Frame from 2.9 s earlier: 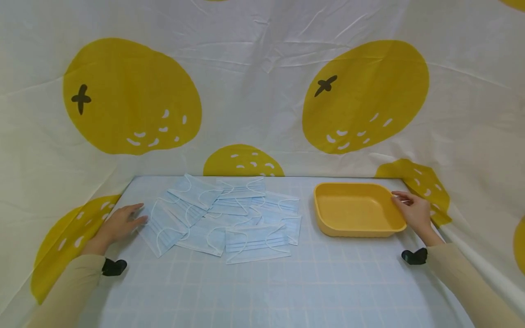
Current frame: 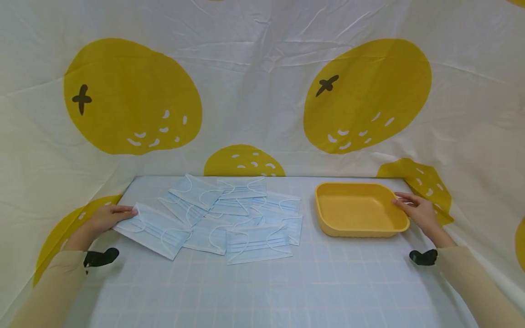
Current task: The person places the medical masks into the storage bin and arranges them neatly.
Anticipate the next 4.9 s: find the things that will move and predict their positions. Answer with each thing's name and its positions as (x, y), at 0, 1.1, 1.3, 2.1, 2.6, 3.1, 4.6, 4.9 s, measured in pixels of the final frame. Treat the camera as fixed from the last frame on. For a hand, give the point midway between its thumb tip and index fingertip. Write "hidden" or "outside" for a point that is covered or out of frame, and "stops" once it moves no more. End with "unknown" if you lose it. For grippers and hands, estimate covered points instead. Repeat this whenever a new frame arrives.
light blue medical mask: (153, 231) (155, 232) (160, 230) (184, 217) (195, 212) (209, 209) (246, 204) (256, 202)
left hand: (129, 211) (128, 214) (133, 212) (154, 205) (164, 203) (177, 198) (217, 195) (226, 193)

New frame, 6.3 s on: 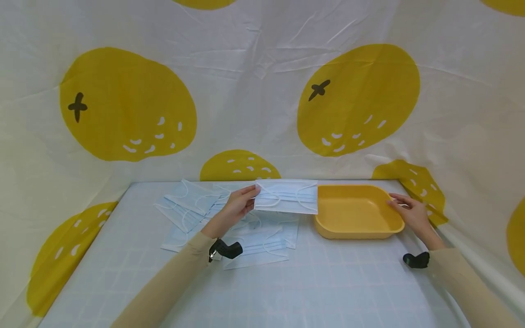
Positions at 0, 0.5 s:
light blue medical mask: (286, 197) (300, 196)
left hand: (257, 188) (271, 188)

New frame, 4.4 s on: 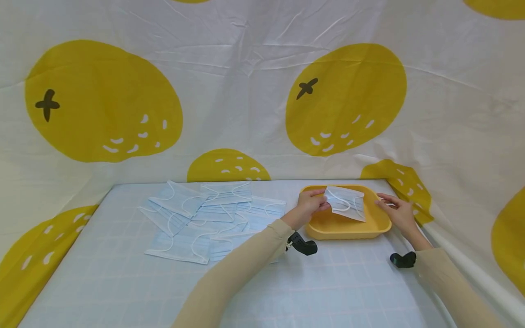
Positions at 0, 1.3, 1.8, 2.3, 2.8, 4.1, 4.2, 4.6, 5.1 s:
light blue medical mask: (345, 203) (348, 210) (346, 211) (343, 218) stops
left hand: (327, 195) (328, 202) (324, 199) (319, 196) (316, 194) (295, 198) (292, 199) (280, 205) (264, 209)

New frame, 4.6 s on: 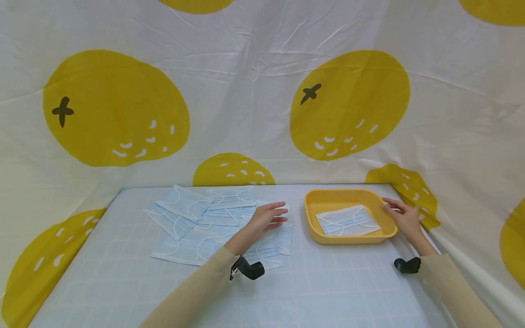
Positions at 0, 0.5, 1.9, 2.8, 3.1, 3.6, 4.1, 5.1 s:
left hand: (284, 208) (269, 212) (227, 219) (217, 230) (216, 233) (216, 240) (217, 243) (217, 247)

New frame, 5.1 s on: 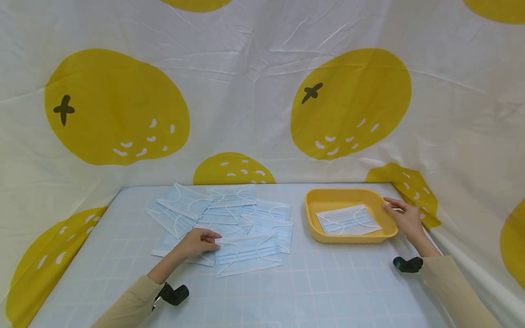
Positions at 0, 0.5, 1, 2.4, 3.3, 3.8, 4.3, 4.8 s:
light blue medical mask: (248, 254) (248, 254) (247, 252) (246, 249) (250, 243) (255, 239) (263, 233) (274, 230)
left hand: (217, 245) (217, 245) (214, 243) (216, 237) (218, 230) (222, 225) (230, 221) (242, 217)

